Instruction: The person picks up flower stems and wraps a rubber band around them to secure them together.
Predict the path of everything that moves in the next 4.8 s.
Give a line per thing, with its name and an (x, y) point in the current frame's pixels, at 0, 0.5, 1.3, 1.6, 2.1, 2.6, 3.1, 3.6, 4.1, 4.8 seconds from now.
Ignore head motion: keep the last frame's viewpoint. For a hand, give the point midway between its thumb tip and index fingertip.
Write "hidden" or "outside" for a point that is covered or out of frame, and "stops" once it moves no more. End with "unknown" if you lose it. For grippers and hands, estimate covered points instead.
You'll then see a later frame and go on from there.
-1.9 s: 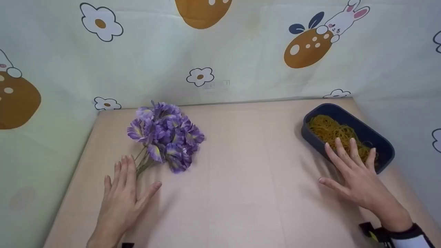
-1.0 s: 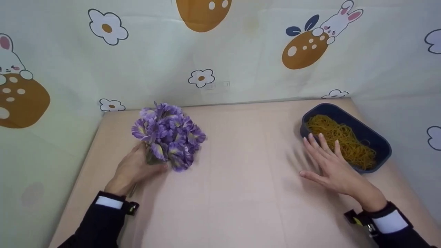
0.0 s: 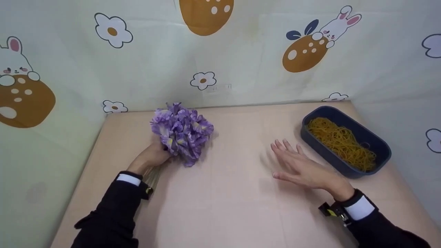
bunch of purple artificial flowers: (179, 135) (186, 130) (200, 120) (203, 129) (216, 136) (210, 147) (204, 146) (201, 139) (199, 136) (193, 136)
right hand: (271, 162) (264, 163) (242, 165) (242, 171) (253, 184) (250, 179) (253, 180) (249, 184) stops

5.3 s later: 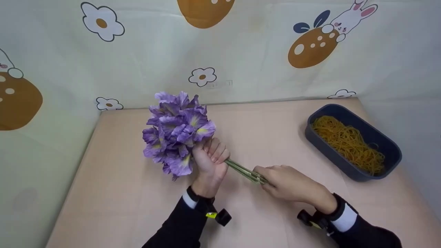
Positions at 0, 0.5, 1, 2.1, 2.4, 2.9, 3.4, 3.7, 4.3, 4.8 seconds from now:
yellow rubber band: hidden hidden hidden hidden hidden hidden hidden (314, 133) (277, 160) (274, 167)
left hand: (206, 147) (200, 144) stops
right hand: (257, 183) (292, 150) (326, 136) (330, 141) (327, 139) (332, 137) (333, 131) (318, 137) (280, 164) (273, 173)

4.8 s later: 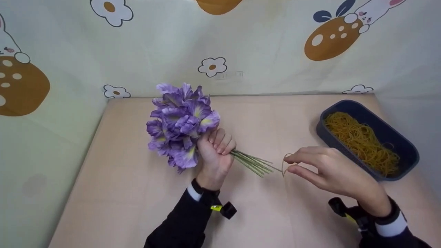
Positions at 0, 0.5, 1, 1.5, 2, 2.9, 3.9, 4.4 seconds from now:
bunch of purple artificial flowers: (187, 129) (190, 129) (192, 130) (211, 135) (215, 134) (207, 132) (188, 132) (204, 129)
yellow rubber band: (287, 164) (280, 162) (276, 163) (269, 173) (266, 166) (263, 168) (251, 176) (266, 161)
left hand: (211, 136) (214, 138) (217, 140) (233, 151) (236, 156) (228, 153) (215, 146) (226, 149)
right hand: (285, 170) (280, 167) (274, 167) (265, 167) (265, 157) (259, 161) (252, 197) (274, 151)

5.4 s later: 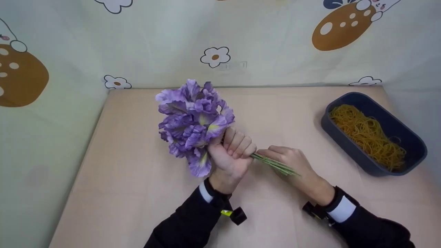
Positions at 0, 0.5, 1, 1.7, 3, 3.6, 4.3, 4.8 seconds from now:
bunch of purple artificial flowers: (198, 129) (180, 125) (194, 128) (201, 128) (189, 121) (217, 121) (181, 122) (179, 122)
yellow rubber band: (263, 158) (250, 162) (262, 162) (267, 165) (254, 162) (270, 167) (249, 165) (253, 164)
left hand: (223, 140) (207, 134) (224, 144) (226, 145) (217, 138) (235, 146) (206, 133) (209, 138)
right hand: (258, 157) (246, 188) (260, 173) (258, 161) (261, 178) (271, 147) (240, 193) (249, 193)

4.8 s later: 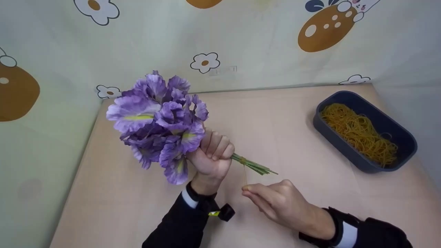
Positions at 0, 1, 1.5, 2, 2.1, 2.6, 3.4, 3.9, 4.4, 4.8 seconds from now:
bunch of purple artificial flowers: (167, 129) (168, 127) (169, 127) (164, 126) (164, 126) (166, 127) (169, 125) (188, 127) (187, 128) (179, 127)
yellow rubber band: (244, 167) (252, 164) (251, 162) (249, 160) (249, 160) (250, 161) (250, 164) (257, 172) (257, 173) (250, 167)
left hand: (199, 143) (202, 145) (197, 139) (194, 136) (194, 136) (195, 137) (199, 139) (212, 143) (213, 145) (207, 141)
right hand: (241, 197) (268, 176) (274, 174) (269, 172) (269, 173) (271, 172) (267, 171) (259, 170) (258, 172) (261, 166)

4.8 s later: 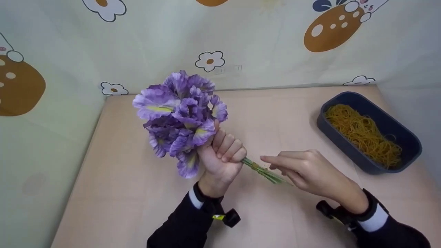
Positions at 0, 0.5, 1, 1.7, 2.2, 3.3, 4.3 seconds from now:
bunch of purple artificial flowers: (186, 125) (182, 127) (185, 128) (190, 120) (204, 106) (241, 95) (261, 114)
yellow rubber band: (256, 167) (254, 163) (254, 163) (255, 163) (262, 158) (263, 152) (262, 170)
left hand: (213, 140) (211, 142) (213, 143) (219, 134) (244, 125) (257, 144) (256, 156)
right hand: (266, 166) (259, 169) (262, 177) (263, 181) (265, 176) (264, 174) (259, 183)

